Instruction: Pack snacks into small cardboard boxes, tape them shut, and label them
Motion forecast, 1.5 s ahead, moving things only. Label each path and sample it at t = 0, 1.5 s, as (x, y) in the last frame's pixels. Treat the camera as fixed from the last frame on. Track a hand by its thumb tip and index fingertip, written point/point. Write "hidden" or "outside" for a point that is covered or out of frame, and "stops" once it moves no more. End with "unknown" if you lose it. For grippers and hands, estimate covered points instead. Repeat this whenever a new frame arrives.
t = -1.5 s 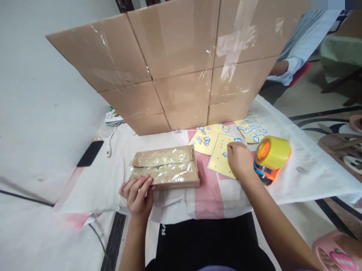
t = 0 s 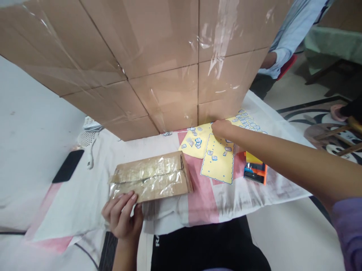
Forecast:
right hand: (213, 135)/(212, 132) (193, 197)/(187, 174)

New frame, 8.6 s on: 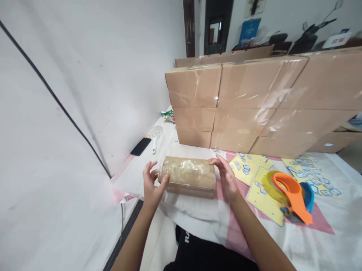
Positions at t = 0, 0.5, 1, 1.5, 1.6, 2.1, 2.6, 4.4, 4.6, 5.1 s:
orange and blue tape dispenser with yellow roll: (289, 194) (289, 194) (283, 187) (252, 195) (241, 195) (231, 190) (241, 185) hidden (328, 208) (328, 208)
strip of clear tape: hidden hidden hidden hidden hidden hidden (241, 238) (180, 186) (209, 220) (204, 198)
left hand: (165, 174)/(152, 161) (200, 188)/(204, 179) (198, 190)/(204, 180) (225, 221)/(233, 214) (241, 228)/(243, 215) (248, 216)/(250, 225) (242, 236)/(238, 251) (181, 191)/(179, 190) (200, 202)/(198, 201) (177, 189)/(176, 182)
right hand: (226, 172)/(215, 156) (254, 177)/(253, 168) (265, 186)/(273, 186) (272, 202)/(262, 184) (263, 204)/(254, 189) (247, 191)/(242, 193) (264, 176)/(255, 173) unknown

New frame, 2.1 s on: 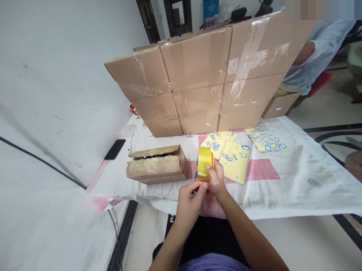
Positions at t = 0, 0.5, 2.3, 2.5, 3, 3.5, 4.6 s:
orange and blue tape dispenser with yellow roll: (204, 167) (212, 161) hidden (275, 160) stops
strip of clear tape: hidden (207, 204) (147, 176) (174, 198) (161, 180) (144, 164) (163, 158)
left hand: (207, 184)/(210, 191) (206, 202)/(205, 215) (146, 180)/(149, 180) (163, 185)/(166, 184) (142, 180)/(145, 174) (156, 174)/(156, 159) (156, 172)/(160, 164)
right hand: (205, 164)/(204, 167) (217, 147)/(213, 147) unknown

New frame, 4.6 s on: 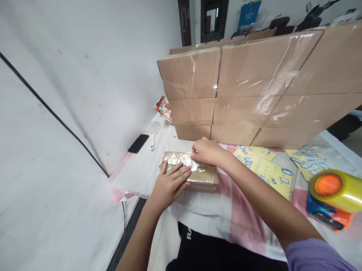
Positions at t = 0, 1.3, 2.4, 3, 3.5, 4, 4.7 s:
small taped cardboard box: (189, 171) (193, 168) (196, 167) (193, 166) (193, 166) (191, 165) (189, 165)
small white and blue label sticker: hidden hidden hidden (318, 156) (223, 171) (217, 168) (212, 173)
right hand: (192, 156)/(195, 156) (307, 156)/(300, 154) (308, 171)/(311, 171) (320, 163)/(325, 159) (220, 168)/(223, 172) (215, 170)/(218, 168) (215, 183)/(210, 168)

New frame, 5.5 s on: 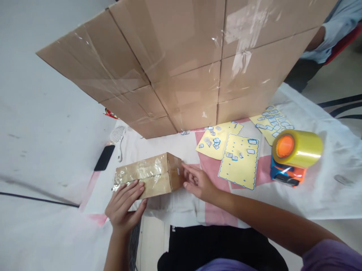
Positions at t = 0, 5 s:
red and cream snack packet: (110, 114) (79, 157)
left hand: (143, 196)/(144, 191) (64, 157)/(74, 147)

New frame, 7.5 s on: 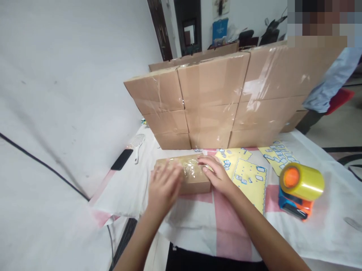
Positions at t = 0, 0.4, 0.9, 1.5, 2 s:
orange and blue tape dispenser with yellow roll: (299, 190) (299, 190) (299, 190) (282, 195) (236, 202)
left hand: (179, 179)/(181, 164) (195, 186)/(199, 169) (195, 186)/(197, 170) (187, 191)/(190, 173) (195, 185)/(195, 171)
right hand: (202, 167)/(196, 162) (203, 168)/(200, 152) (310, 178)/(347, 178) (298, 189)/(288, 184) (254, 199)/(243, 186)

